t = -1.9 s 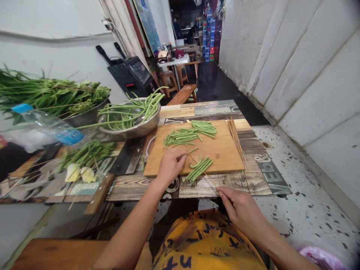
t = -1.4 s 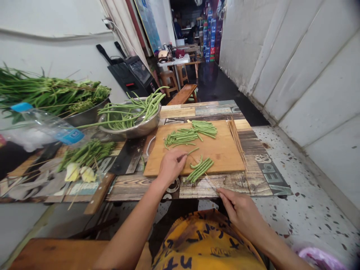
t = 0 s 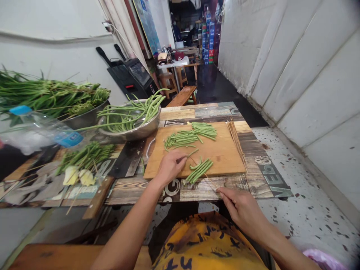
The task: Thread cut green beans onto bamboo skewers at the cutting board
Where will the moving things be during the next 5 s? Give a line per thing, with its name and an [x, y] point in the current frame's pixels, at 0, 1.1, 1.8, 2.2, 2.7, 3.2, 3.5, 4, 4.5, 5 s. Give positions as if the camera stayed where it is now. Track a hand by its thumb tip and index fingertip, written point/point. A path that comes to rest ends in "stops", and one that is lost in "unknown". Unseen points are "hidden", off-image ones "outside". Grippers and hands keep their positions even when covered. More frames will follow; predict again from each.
bamboo skewer with green beans: [201, 172] [197, 163] [197, 162] [197, 163] [197, 163] [197, 162] [197, 163] [197, 163] [198, 162] [201, 162]
left hand: [186, 158]/[189, 156] [188, 161]/[191, 159] [184, 158]/[186, 140] [186, 162]/[190, 161] [187, 164]/[190, 161] [186, 162]/[190, 158] [188, 163]/[191, 158] [191, 166]/[192, 159] [176, 148]/[178, 145] [181, 147]/[183, 148]
right hand: [224, 193]/[216, 196] [215, 182]/[212, 187] [214, 182]/[212, 186] [214, 181]/[211, 184] [214, 181]/[211, 183] [214, 181]/[210, 182] [214, 181]/[211, 183] [214, 181]/[211, 184] [217, 184]/[211, 183] [218, 183]/[212, 183]

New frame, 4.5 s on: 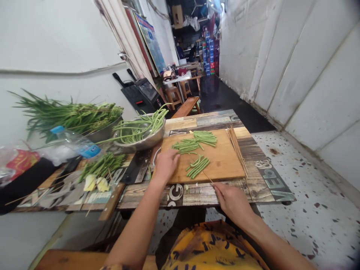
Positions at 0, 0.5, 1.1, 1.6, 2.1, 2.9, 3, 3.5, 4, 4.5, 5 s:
bamboo skewer with green beans: [200, 168] [202, 168] [204, 175] [203, 176] [203, 176] [202, 175] [202, 175] [200, 172] [199, 164] [202, 163] [198, 164]
cut green bean piece: [197, 161] [199, 161] [200, 169] [200, 169] [200, 169] [198, 169] [198, 169] [196, 167] hidden hidden hidden
left hand: [179, 155]/[181, 153] [184, 154]/[186, 156] [188, 162]/[190, 162] [188, 162]/[190, 162] [189, 162]/[190, 163] [189, 162]/[192, 164] [189, 162]/[192, 164] [189, 163]/[191, 164] [189, 165]/[194, 161] [201, 170]/[203, 157] [192, 164]/[194, 163]
right hand: [218, 189]/[213, 188] [219, 187]/[213, 188] [225, 197]/[218, 197] [223, 197]/[217, 199] [223, 196]/[218, 204] [223, 196]/[220, 206] [222, 196]/[220, 205] [218, 191]/[219, 200] [213, 181]/[214, 189] stops

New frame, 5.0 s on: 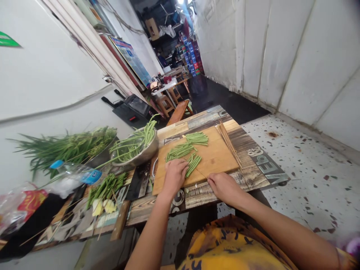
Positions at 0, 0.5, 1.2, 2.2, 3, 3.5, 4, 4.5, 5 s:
left hand: [188, 167]/[190, 165] [185, 165]/[187, 165] [179, 157]/[181, 157] [180, 162]/[182, 162] stops
right hand: [209, 179]/[211, 185] [210, 180]/[212, 186] [212, 181]/[213, 187] [214, 183]/[212, 188] [214, 184]/[213, 190] stops

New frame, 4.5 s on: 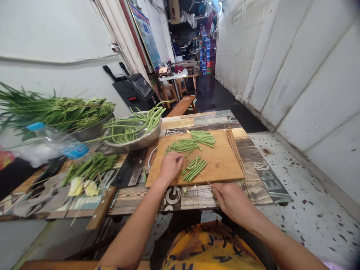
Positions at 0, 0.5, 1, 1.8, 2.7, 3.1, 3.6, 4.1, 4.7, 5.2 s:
cut green bean piece: [188, 154] [187, 154] [187, 154] [187, 153] [187, 156] [190, 162] stops
left hand: [182, 158]/[184, 159] [182, 158]/[185, 159] [182, 158]/[185, 158] [181, 158]/[185, 158] [182, 159]/[186, 159] [180, 161]/[183, 160] [188, 161]/[191, 161] [183, 169]/[184, 166] [183, 171]/[185, 167] [183, 172]/[185, 167]
right hand: [215, 188]/[215, 197] [213, 188]/[214, 196] [213, 187]/[214, 195] [213, 187]/[213, 193] [211, 187]/[210, 190] [218, 188]/[218, 195] [217, 188]/[218, 195] [216, 188]/[215, 192] [217, 188]/[214, 190] [217, 188]/[214, 189]

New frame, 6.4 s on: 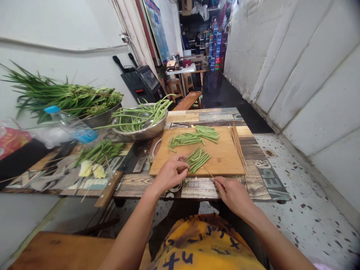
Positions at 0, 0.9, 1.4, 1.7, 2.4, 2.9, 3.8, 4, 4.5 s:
left hand: [186, 170]/[190, 170] [192, 158]/[194, 156] [194, 156]/[191, 157] [193, 154]/[191, 158] [185, 146]/[188, 146] [196, 160]/[196, 159] [198, 163]/[201, 164] [198, 161]/[202, 163] [194, 157]/[196, 158]

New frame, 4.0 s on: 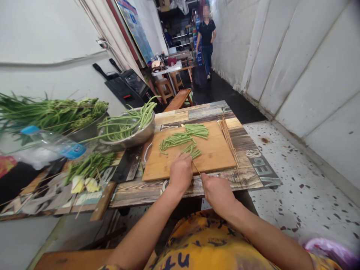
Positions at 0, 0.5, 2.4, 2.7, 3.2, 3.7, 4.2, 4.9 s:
bamboo skewer with green beans: [192, 157] [191, 157] [188, 156] [188, 156] [188, 156] [185, 158] [182, 158] [182, 157]
left hand: [190, 160]/[194, 161] [185, 156]/[187, 157] [180, 155]/[181, 160] unknown
right hand: [207, 182]/[205, 181] [204, 181]/[204, 182] [197, 149]/[196, 156] [196, 150]/[197, 156] [193, 152]/[193, 157] [190, 162]/[191, 158] [188, 159]/[190, 162] [187, 159]/[187, 158]

